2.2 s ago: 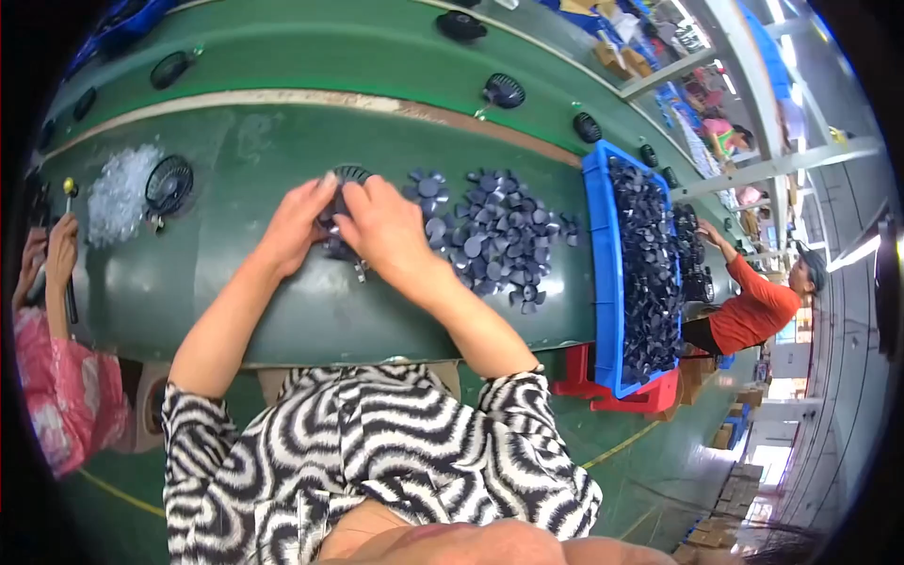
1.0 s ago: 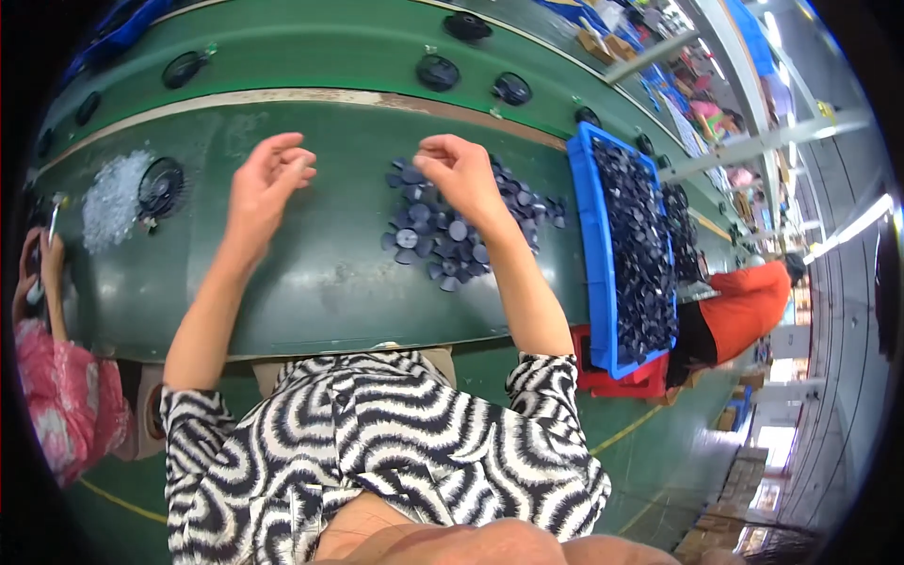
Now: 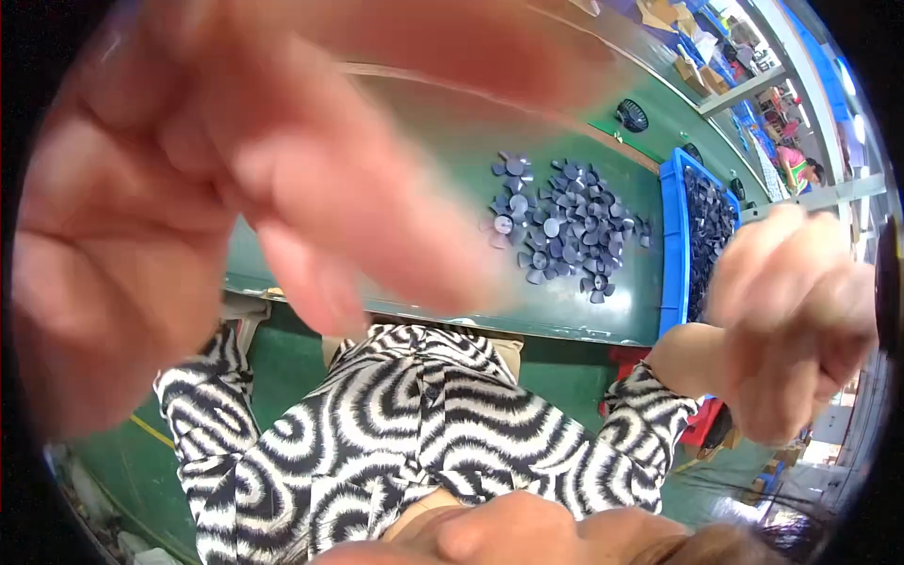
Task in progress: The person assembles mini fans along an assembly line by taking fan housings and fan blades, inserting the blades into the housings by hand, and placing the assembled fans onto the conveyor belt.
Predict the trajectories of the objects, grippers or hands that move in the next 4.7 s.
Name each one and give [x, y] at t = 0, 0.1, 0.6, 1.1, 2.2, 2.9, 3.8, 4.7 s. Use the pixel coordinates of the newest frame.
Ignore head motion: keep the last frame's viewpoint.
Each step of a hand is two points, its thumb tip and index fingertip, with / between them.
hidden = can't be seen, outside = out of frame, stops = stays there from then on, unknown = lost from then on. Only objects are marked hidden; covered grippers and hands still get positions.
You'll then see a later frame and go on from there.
black round fan housing: [267, 142] [267, 142] [267, 142] [267, 142] [259, 135] [335, 166] stops
black round fan housing: [284, 48] [284, 48] [284, 48] [284, 48] [284, 48] [284, 48] [396, 145] [358, 158]
dark blue fan blade: hidden hidden hidden hidden [501, 180] [499, 179] [520, 175] [409, 163]
left hand: [107, 452]/[103, 403] [314, 481]/[369, 358] [229, 383]/[273, 283] unknown
right hand: [836, 412]/[879, 304] [727, 529]/[807, 433] [751, 469]/[747, 470] [758, 522]/[732, 548] [505, 193]/[509, 170] [499, 194]/[508, 174] [523, 179]/[533, 163] [440, 187]/[441, 156]

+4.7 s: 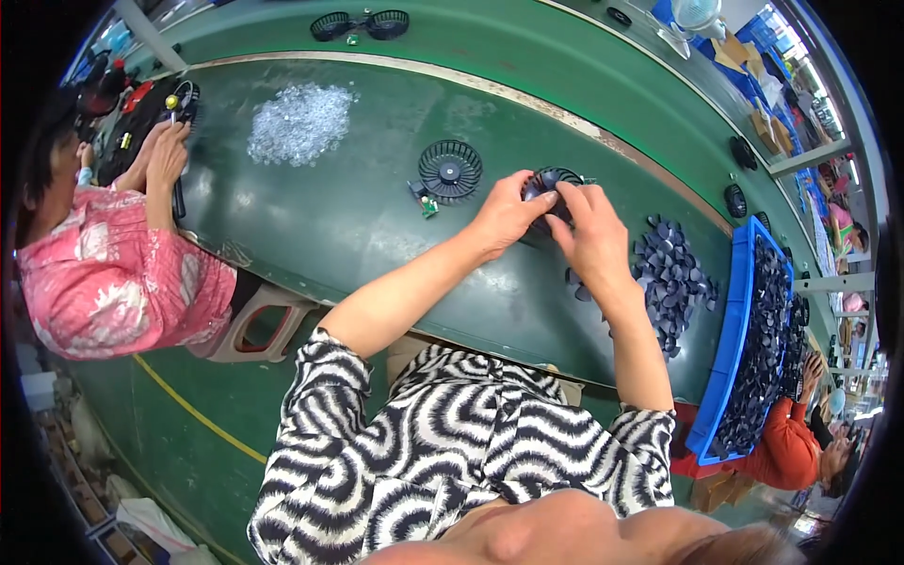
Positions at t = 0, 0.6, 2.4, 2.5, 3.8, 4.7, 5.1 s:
black round fan housing: [449, 171] [449, 171] [549, 196] [550, 197] [542, 196] [670, 116] [670, 116]
black round fan housing: [554, 198] [556, 191] [731, 175] stops
dark blue fan blade: [551, 194] [549, 191] [731, 175] stops
dark blue fan blade: hidden hidden [550, 183] [550, 184] [545, 187] [670, 116] [670, 116]
dark blue fan blade: hidden hidden hidden hidden hidden [547, 205] [520, 210]
left hand: [556, 194]/[554, 187] [534, 188]/[524, 161] [548, 185]/[543, 184] [548, 185]/[543, 183] [545, 190]/[536, 172] [513, 171]/[513, 169] [509, 72]/[488, 55]
right hand: [559, 217]/[568, 186] [553, 200]/[556, 183] [540, 211]/[545, 181] [540, 211]/[545, 181] [548, 201]/[553, 189] [542, 224]/[547, 208] [517, 236]/[518, 213]

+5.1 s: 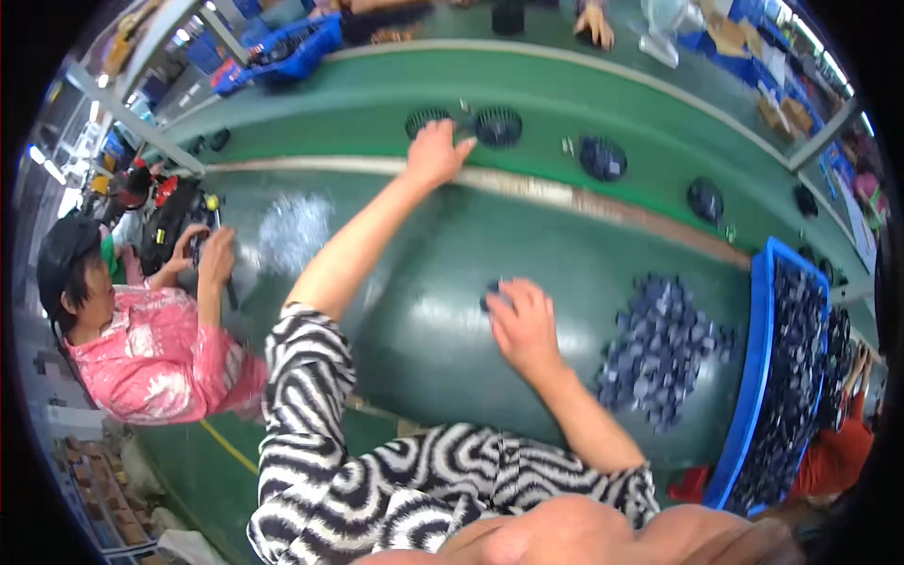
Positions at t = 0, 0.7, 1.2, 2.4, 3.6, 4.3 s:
black round fan housing: [497, 126] [504, 150] [408, 304] [455, 276] [447, 296] [454, 296]
black round fan housing: [429, 124] [460, 132] [370, 237] stops
dark blue fan blade: [497, 297] [474, 302] [478, 324] [497, 362] [416, 313] [443, 296]
left hand: [476, 146]/[455, 130] [492, 136]/[502, 122] [413, 266]/[422, 238] [484, 256]/[494, 248] [456, 251]/[480, 260] [478, 280]/[480, 266]
right hand: [498, 321]/[493, 301] [506, 318]/[499, 300] [506, 307]/[498, 290] [558, 348]/[545, 319] [483, 299]/[486, 274] [486, 292]/[494, 276]

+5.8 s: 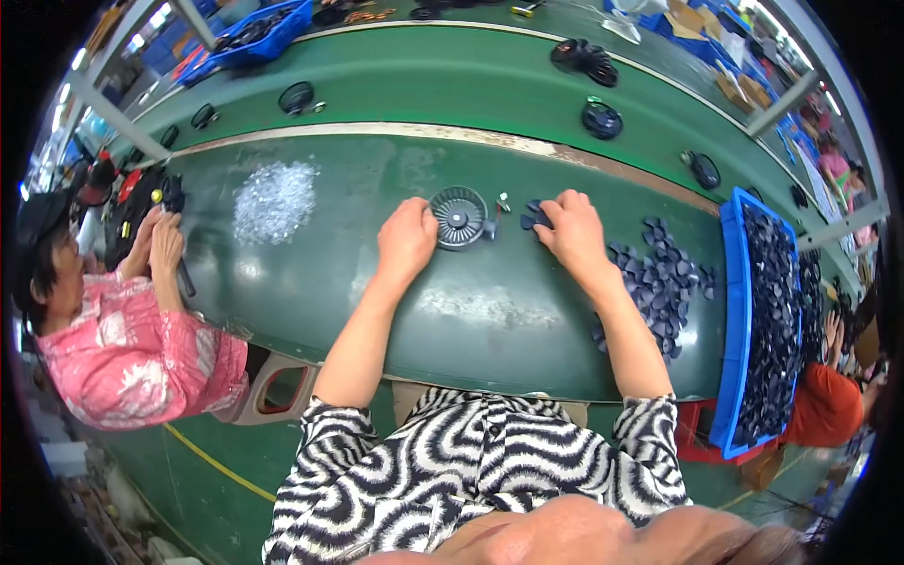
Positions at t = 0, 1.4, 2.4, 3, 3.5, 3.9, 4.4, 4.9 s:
black round fan housing: [458, 218] [477, 238] [596, 127] stops
black round fan housing: [297, 97] [297, 97] [297, 97] [297, 97] [387, 92] [394, 93] [439, 190] [446, 200]
dark blue fan blade: [538, 216] [478, 232] [596, 127] stops
dark blue fan blade: hidden hidden hidden hidden hidden [708, 230] [495, 260] [487, 265]
left hand: [427, 211]/[423, 207] [481, 231]/[476, 221] [607, 354]/[634, 333] [508, 188]/[515, 164] [373, 95]/[369, 95] [404, 94]/[408, 97] [468, 174]/[477, 174] [471, 187]/[473, 180]
right hand: [542, 230]/[547, 212] [487, 239]/[497, 224] [678, 259]/[688, 255] [660, 204]/[662, 184] [676, 220]/[676, 200] [698, 228]/[711, 233] [509, 281]/[504, 258] [486, 273]/[497, 245]

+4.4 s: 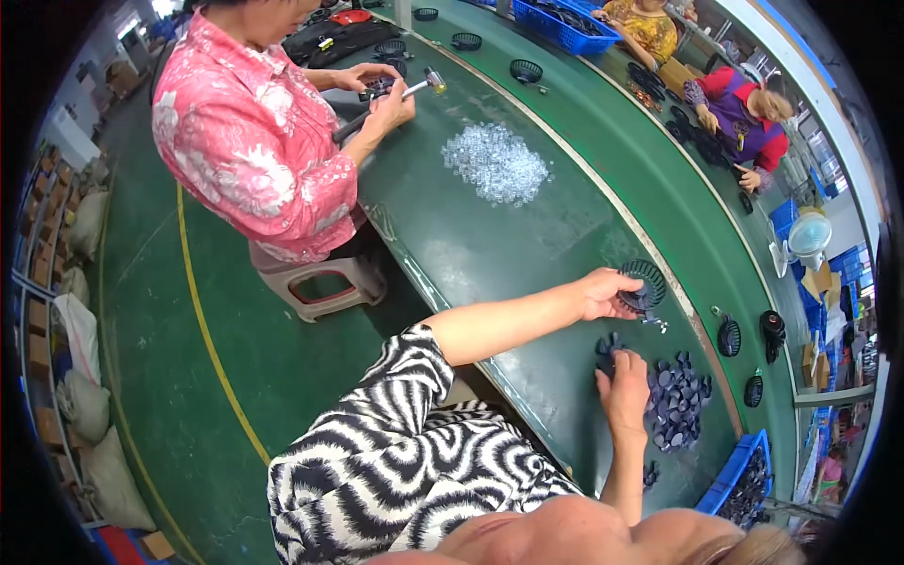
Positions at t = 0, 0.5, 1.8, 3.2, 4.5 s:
black round fan housing: [640, 285] [635, 294] [634, 291] [625, 311] [622, 301]
dark blue fan blade: [610, 353] [601, 351] [584, 336] [569, 353] [616, 302]
left hand: [643, 284]/[644, 288] [638, 294]/[638, 289] [638, 291]/[639, 282] [629, 307]/[630, 306] [621, 296]/[615, 290]
right hand: [606, 374]/[618, 357] [598, 357]/[618, 344] [581, 345]/[596, 333] [562, 364]/[581, 345] [617, 307]/[622, 307]

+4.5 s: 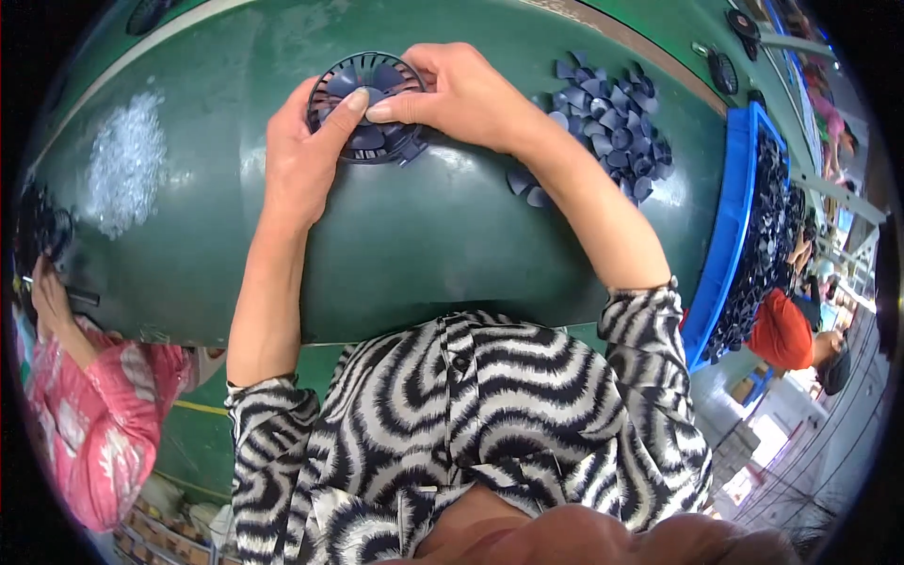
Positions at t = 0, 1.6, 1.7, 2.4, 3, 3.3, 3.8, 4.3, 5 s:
black round fan housing: [367, 106] [699, 27] stops
black round fan housing: [148, 14] outside outside [390, 86] [467, 102] [473, 124] [459, 138] [463, 129] [447, 129]
black round fan housing: hidden outside outside [258, 97] [273, 105] stops
dark blue fan blade: [366, 110] [699, 27] stops
dark blue fan blade: hidden [473, 136] [475, 139] [479, 118] [500, 225] [466, 119] [444, 108] [441, 103] [464, 94]
left hand: [366, 92]/[363, 81] outside outside [381, 49]/[381, 29] [409, 56]/[442, 79] [410, 66]/[453, 87] [460, 111]/[455, 95] [461, 108]/[451, 83] [481, 105]/[475, 83]
right hand: [384, 105]/[401, 84] [472, 156]/[484, 124] [476, 156]/[487, 122] [482, 135]/[489, 107] [502, 235]/[497, 205] [478, 150]/[485, 106] [464, 144]/[460, 103] [470, 148]/[470, 99] [484, 127]/[482, 86]

